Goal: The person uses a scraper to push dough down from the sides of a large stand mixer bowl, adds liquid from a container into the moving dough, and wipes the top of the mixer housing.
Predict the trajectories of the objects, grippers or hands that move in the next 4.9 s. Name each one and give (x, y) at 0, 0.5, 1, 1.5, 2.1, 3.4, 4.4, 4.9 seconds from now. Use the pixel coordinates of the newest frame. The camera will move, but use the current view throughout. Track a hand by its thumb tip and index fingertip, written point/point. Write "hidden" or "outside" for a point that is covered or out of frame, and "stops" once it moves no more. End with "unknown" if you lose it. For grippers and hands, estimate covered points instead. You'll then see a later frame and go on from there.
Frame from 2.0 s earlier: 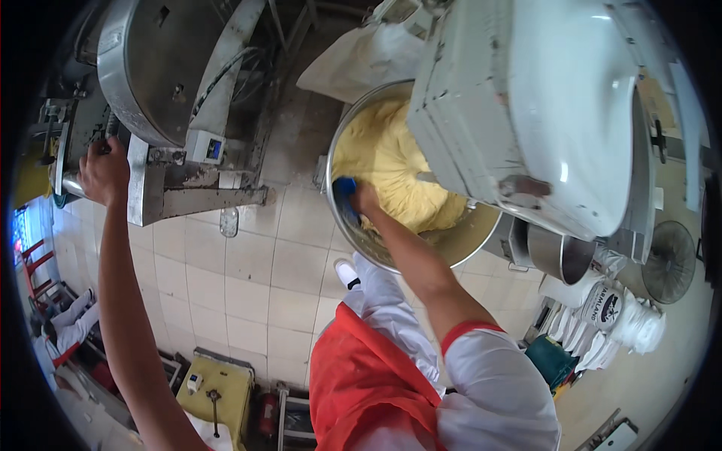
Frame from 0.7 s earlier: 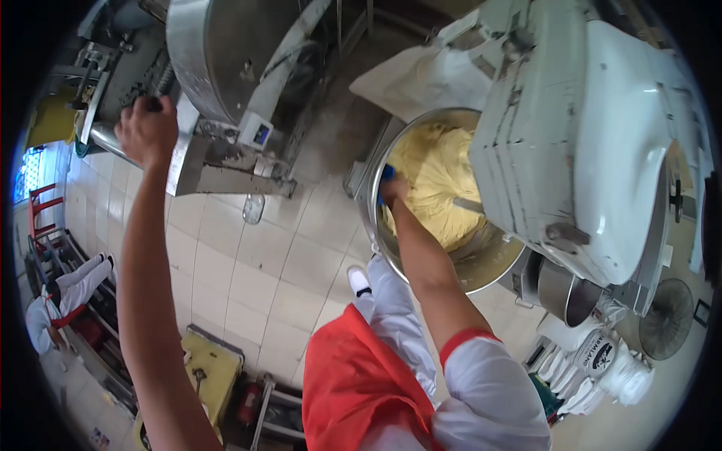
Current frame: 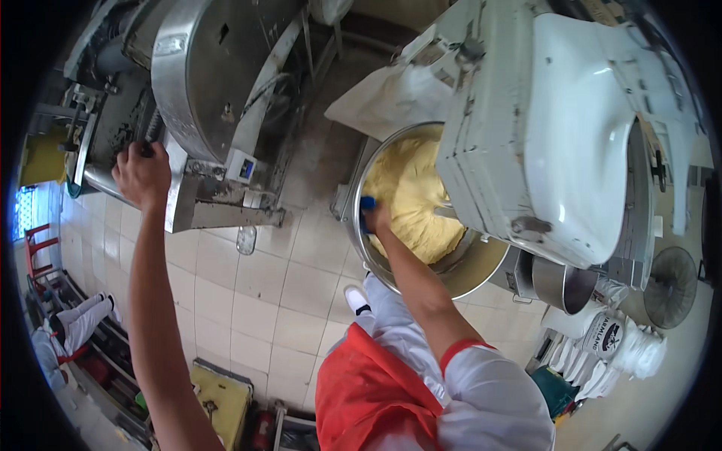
blue plastic dough scraper: (367, 206) (367, 233) (409, 284) (377, 245) hidden (405, 269) (380, 259) (382, 239)
right hand: (368, 208)/(373, 210) (372, 235)/(372, 231) (404, 276)/(403, 269) (383, 243)/(388, 236) (361, 215)/(362, 212) (408, 272)/(408, 266) (388, 265)/(384, 254) (384, 239)/(389, 238)

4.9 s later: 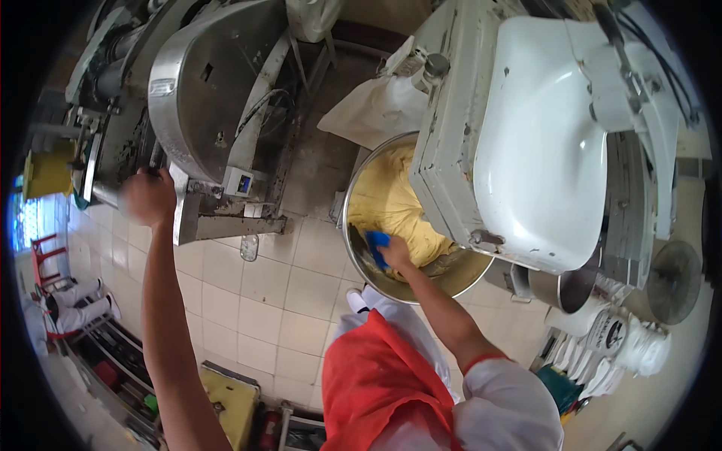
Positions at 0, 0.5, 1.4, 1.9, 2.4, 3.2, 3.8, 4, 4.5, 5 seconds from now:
blue plastic dough scraper: (378, 246) (417, 234) (442, 236) (435, 268) (428, 256) (438, 258) (407, 253) (434, 234) (427, 233) (450, 245)
left hand: (159, 168)/(147, 167) (166, 160)/(152, 160) (167, 162)/(158, 175) (164, 168)/(156, 180) (163, 169)/(156, 180) (159, 177)/(154, 182) (158, 177)/(153, 181) (163, 171)/(154, 177) (161, 169)/(154, 174) (158, 174)/(150, 179)
right hand: (380, 246)/(386, 245) (425, 227)/(430, 226) (447, 231)/(451, 225) (439, 267)/(440, 262) (430, 258)/(435, 258) (440, 256)/(443, 249) (406, 253)/(414, 252) (430, 245)/(438, 243) (433, 234)/(432, 230) (445, 248)/(449, 244)

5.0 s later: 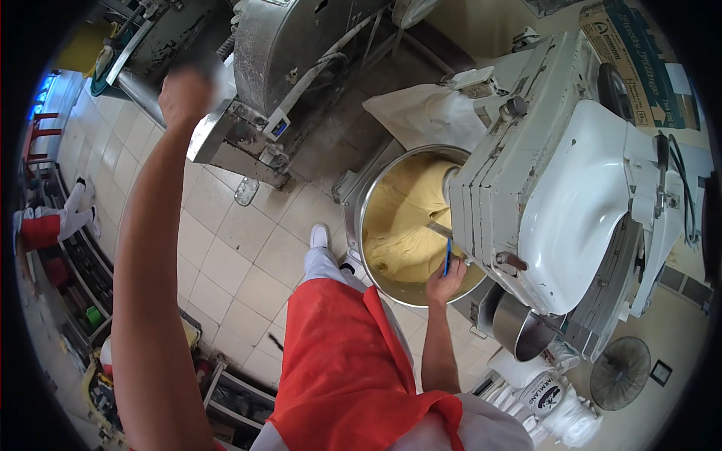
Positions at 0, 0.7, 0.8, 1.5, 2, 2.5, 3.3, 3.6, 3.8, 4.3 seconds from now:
blue plastic dough scraper: (448, 257) (438, 266) (410, 258) (449, 257) (410, 249) (444, 261) (401, 261) (409, 268) (426, 270) (430, 243)
left hand: (205, 80)/(192, 83) (213, 75)/(198, 77) (211, 77)/(196, 79) (212, 79)/(194, 81) (214, 76)/(195, 77) (215, 75)/(195, 79) (214, 76)/(197, 77) (212, 79)/(195, 81) (217, 76)/(200, 77) (222, 72)/(204, 72)
right hand: (443, 258)/(447, 256) (437, 264)/(442, 266) (413, 260)/(419, 260) (448, 252)/(456, 254) (414, 243)/(419, 247) (448, 254)/(454, 255) (404, 261)/(407, 262) (420, 263)/(419, 260) (431, 275)/(433, 268) (432, 253)/(434, 252)

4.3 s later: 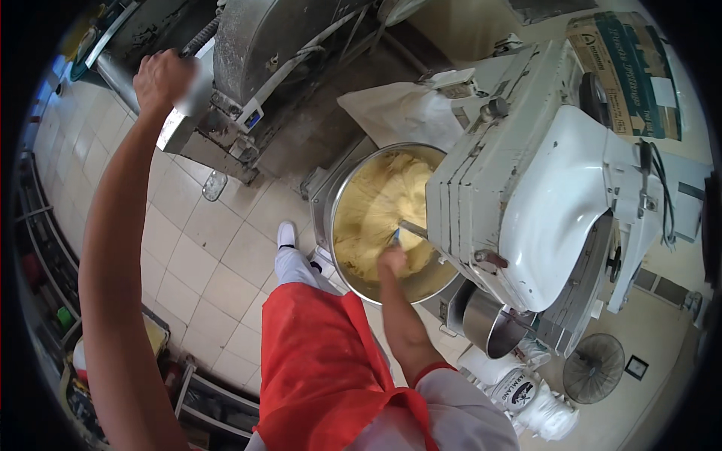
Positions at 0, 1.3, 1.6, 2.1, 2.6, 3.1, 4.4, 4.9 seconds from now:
blue plastic dough scraper: (395, 238) (383, 299) (562, 246) (562, 232) stops
left hand: (185, 67)/(168, 67) (173, 72)/(161, 71) (166, 71)/(162, 72) (162, 69)/(154, 76) (174, 71)/(160, 72) stops
right hand: (397, 248)/(399, 247) (405, 307)/(398, 293) (534, 274)/(556, 253) (522, 244)/(554, 228) (534, 238)/(562, 233) stops

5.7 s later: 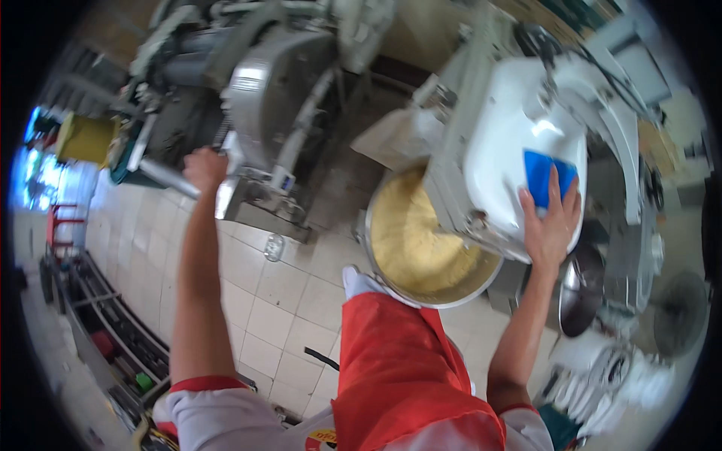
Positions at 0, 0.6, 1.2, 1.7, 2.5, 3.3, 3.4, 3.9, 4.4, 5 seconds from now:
blue plastic dough scraper: (549, 178) (516, 161) (395, 326) (335, 386) (321, 420) (334, 410) (329, 415) (328, 407) (412, 360) (460, 309)
clear plastic measuring jug: hidden outside outside outside outside outside outside outside (307, 414) (352, 358)
left hand: (221, 154)/(210, 154) (310, 271)/(280, 260) outside outside outside outside outside outside (293, 428)/(291, 423) (331, 369)/(321, 367)
right hand: (525, 195)/(558, 171) (513, 207)/(544, 170) (466, 248)/(474, 217) (342, 415)/(339, 400) (315, 445)/(319, 438) (332, 437)/(336, 428) (328, 440)/(333, 433) (334, 427)/(340, 420) (413, 382)/(413, 377) (470, 348)/(473, 340)

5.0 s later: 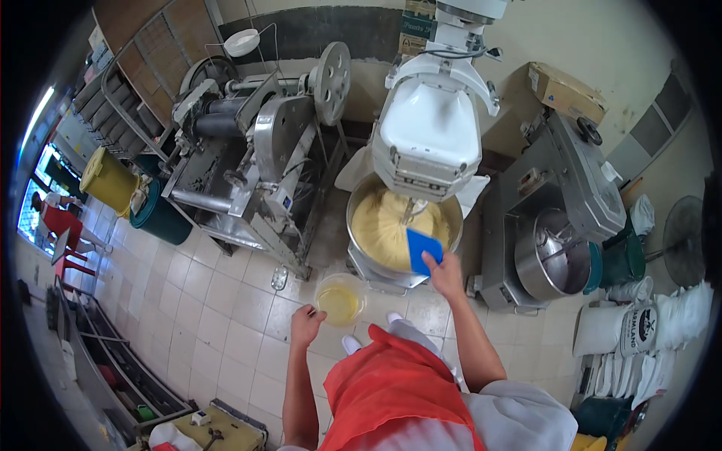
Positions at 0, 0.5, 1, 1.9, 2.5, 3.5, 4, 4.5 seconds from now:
blue plastic dough scraper: (424, 251) (433, 132) (437, 131) (432, 129) (424, 160) (363, 236) (389, 271) (366, 235)
clear plastic measuring jug: (340, 300) (342, 270) (369, 250) (387, 219) (327, 283) (314, 330) (323, 348) (315, 336)
left hand: (323, 315)/(315, 318) (328, 293)/(323, 302) (353, 270)/(345, 278) (368, 238)/(365, 239) (320, 307)/(321, 306) (314, 354)/(316, 355) (322, 373)/(318, 375) (315, 361)/(314, 362)
right hand: (427, 253)/(430, 250) (423, 139)/(435, 120) (359, 272)/(354, 268) (419, 136)/(420, 131) (436, 156)/(418, 141) (359, 237)/(364, 237) (385, 268)/(386, 267) (360, 235)/(362, 235)

